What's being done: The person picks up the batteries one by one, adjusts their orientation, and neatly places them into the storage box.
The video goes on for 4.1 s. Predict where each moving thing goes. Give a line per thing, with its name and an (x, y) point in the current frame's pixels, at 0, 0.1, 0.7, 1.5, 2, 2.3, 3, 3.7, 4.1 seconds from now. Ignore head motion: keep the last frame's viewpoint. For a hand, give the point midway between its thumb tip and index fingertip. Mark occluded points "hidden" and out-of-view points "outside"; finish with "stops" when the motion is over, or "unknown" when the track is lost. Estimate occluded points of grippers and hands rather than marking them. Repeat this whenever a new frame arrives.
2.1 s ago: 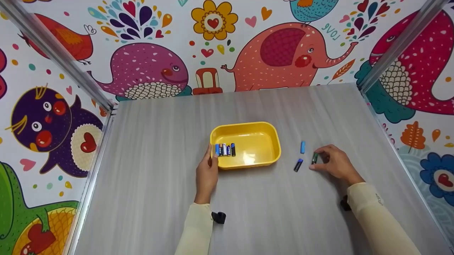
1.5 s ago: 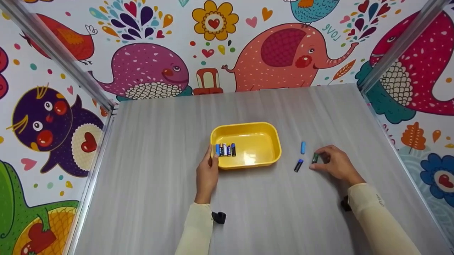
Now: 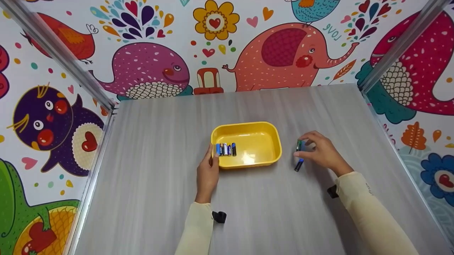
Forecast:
green and black battery: (299, 145) (296, 145) (272, 136) (249, 140) (241, 142) (238, 144) (238, 145) stops
right hand: (296, 151) (293, 150) (269, 142) (247, 144) (239, 147) (236, 149) (235, 151) stops

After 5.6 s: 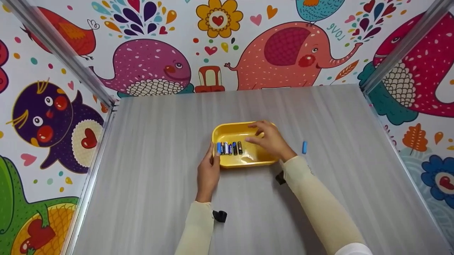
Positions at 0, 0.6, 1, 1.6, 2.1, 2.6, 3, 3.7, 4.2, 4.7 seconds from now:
right hand: (246, 136) (303, 129) (317, 134) (309, 147) (305, 149) (303, 152) (303, 152) (303, 153) (304, 151) (304, 149)

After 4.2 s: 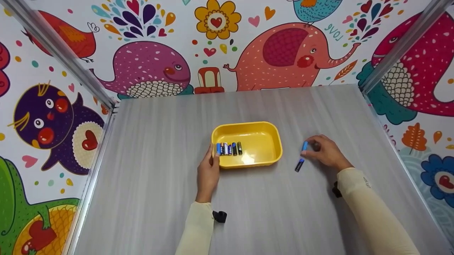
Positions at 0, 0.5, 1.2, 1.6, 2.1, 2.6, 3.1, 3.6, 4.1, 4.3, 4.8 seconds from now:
light blue battery: (305, 146) (305, 143) (289, 135) (278, 131) (261, 131) (248, 136) (244, 142) (244, 144) (243, 145) stops
right hand: (303, 151) (303, 149) (288, 140) (277, 136) (260, 136) (247, 141) (243, 146) (242, 148) (242, 150) stops

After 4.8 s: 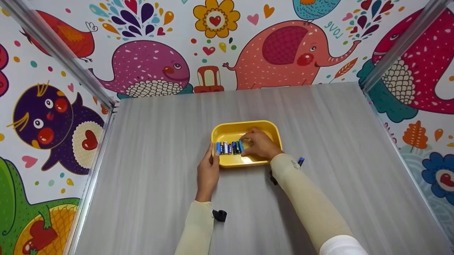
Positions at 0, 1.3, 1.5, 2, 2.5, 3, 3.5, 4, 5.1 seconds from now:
dark blue and black battery: (300, 162) (300, 162) (300, 162) (300, 162) (300, 162) (299, 163) (299, 163) (300, 163) (292, 152)
right hand: (240, 150) (263, 136) (278, 137) (298, 147) (300, 158) (299, 167) (299, 169) (299, 169) (291, 157)

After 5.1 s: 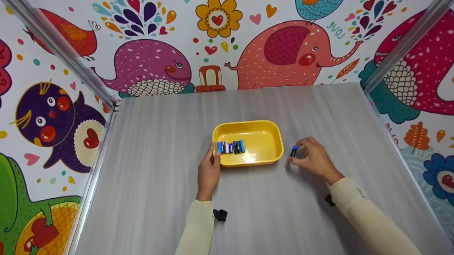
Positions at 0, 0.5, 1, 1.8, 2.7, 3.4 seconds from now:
dark blue and black battery: (294, 152) (278, 142) (260, 139) (248, 140) (245, 143) (245, 145)
right hand: (292, 157) (276, 147) (259, 144) (247, 145) (244, 149) (244, 151)

